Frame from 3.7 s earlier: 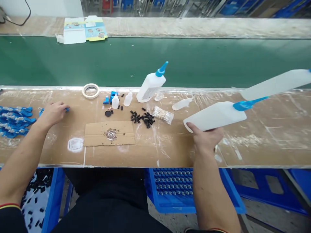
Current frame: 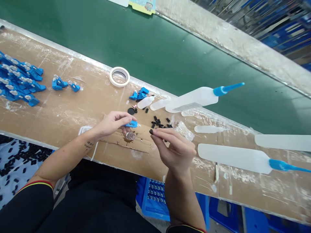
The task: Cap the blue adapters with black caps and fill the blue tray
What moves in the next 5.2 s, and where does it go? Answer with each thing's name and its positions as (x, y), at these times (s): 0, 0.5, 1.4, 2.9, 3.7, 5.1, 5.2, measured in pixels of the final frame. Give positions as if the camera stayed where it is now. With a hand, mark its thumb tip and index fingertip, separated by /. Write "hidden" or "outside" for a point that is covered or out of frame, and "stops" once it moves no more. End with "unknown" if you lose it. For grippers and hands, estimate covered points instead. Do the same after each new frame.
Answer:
blue adapter: (131, 124) (133, 128) (163, 194) hidden hidden hidden hidden
blue adapter: (75, 87) (75, 87) (75, 87) (75, 87) (83, 87) (123, 155) (121, 153)
small black cap: hidden hidden hidden hidden (182, 145) (137, 157) (134, 157)
left hand: (134, 118)/(135, 122) (139, 129)/(141, 130) (156, 194)/(169, 203) (89, 109)/(88, 92) (82, 89)/(79, 85) (135, 157)/(134, 157) (133, 156)/(131, 156)
right hand: (150, 135)/(147, 134) (138, 133)/(134, 134) (179, 205)/(162, 190) (179, 156)/(176, 150) (181, 145)/(180, 144) (137, 160)/(136, 160) (134, 160)/(132, 161)

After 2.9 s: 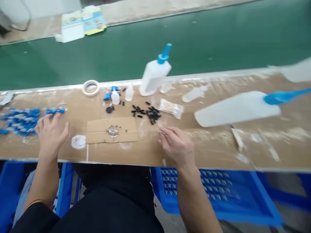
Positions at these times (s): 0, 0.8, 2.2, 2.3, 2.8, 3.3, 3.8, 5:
blue adapter: (60, 111) (63, 110) (94, 148) (94, 148) (85, 135) (88, 115) (104, 125) (96, 141)
small black cap: hidden (153, 124) (106, 146) (105, 147) (111, 132) (112, 131) (104, 124) (103, 143)
left hand: (69, 123)/(64, 112) (62, 112)/(61, 109) (104, 147)/(102, 146) (104, 147)/(102, 147) (85, 134)/(89, 128) (92, 114)/(90, 111) (103, 122)/(107, 121) (99, 146)/(90, 130)
right hand: (160, 135)/(158, 131) (150, 124)/(153, 124) (110, 149)/(102, 148) (109, 150)/(101, 150) (116, 133)/(112, 134) (116, 133)/(113, 134) (110, 126)/(100, 125) (106, 144)/(100, 135)

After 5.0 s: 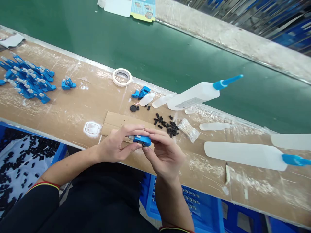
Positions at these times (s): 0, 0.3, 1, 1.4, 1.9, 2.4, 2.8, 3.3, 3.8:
blue adapter: (142, 140) (142, 141) (137, 137) (130, 137) (132, 140) (142, 147) (144, 147) (142, 154) (152, 188)
small black cap: (145, 144) (144, 146) (142, 146) (145, 143) (137, 142) (139, 147) (140, 152) hidden hidden
left hand: (140, 146)/(148, 127) (141, 149)/(146, 131) (136, 136)/(133, 130) (136, 144)/(135, 132) (138, 145)/(137, 135) (137, 154)/(140, 158) (141, 160)/(146, 139) (141, 162)/(144, 152) (153, 189)/(145, 187)
right hand: (143, 146)/(149, 135) (143, 146)/(143, 148) (146, 147)/(145, 145) (144, 145)/(147, 141) (138, 145)/(139, 142) (142, 154)/(145, 140) (143, 153)/(147, 144) (145, 161)/(144, 151) (168, 191)/(153, 191)

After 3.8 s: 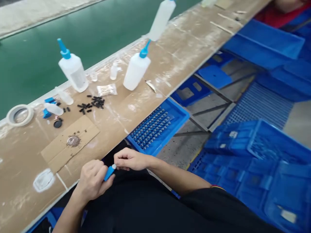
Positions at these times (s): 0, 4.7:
left hand: (111, 172)/(106, 178) (128, 156)/(131, 152)
right hand: (113, 165)/(118, 169) (162, 112)/(165, 114)

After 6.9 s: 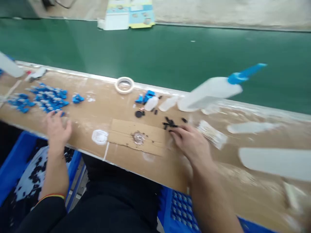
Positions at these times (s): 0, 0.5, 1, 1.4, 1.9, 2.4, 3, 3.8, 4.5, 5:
blue adapter: hidden hidden hidden (86, 134) hidden hidden (127, 164) (121, 165) (112, 147) (111, 145)
small black cap: hidden (170, 132) (166, 135) (165, 135) (172, 134) (174, 155) (142, 163) (135, 169) (146, 137) (141, 139)
bunch of blue adapters: (57, 112) (55, 114) (59, 112) (89, 126) (91, 126) (88, 124) stops
left hand: (71, 123)/(62, 112) (66, 115)/(44, 104) (65, 113)/(58, 105) (89, 131)/(89, 124) (89, 131)/(90, 131) unknown
right hand: (172, 131)/(170, 132) (171, 134)/(169, 133) (167, 137)/(166, 135) (166, 136)/(165, 136) (172, 136)/(173, 133) (171, 153)/(172, 151) (141, 164)/(144, 166) (134, 164)/(133, 164) (149, 143)/(145, 141) (145, 142)/(140, 141)

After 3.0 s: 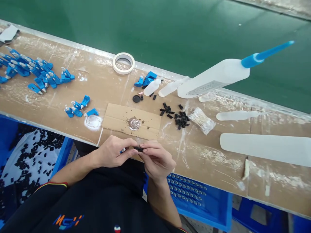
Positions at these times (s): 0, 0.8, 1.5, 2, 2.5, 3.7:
blue adapter: (123, 150) (117, 152) (107, 134) (106, 131) (111, 130) (121, 150)
small black cap: (139, 149) (131, 155) (143, 123) (137, 124) (136, 125) hidden
left hand: (137, 151)/(137, 150) (135, 162)/(131, 152) (110, 141)/(112, 130) (110, 135)/(111, 126) (110, 133)/(114, 123) (124, 158)/(131, 138)
right hand: (138, 150)/(141, 152) (130, 150)/(128, 150) (146, 129)/(142, 127) (142, 128)/(136, 127) (143, 129)/(137, 127) (127, 157)/(126, 142)

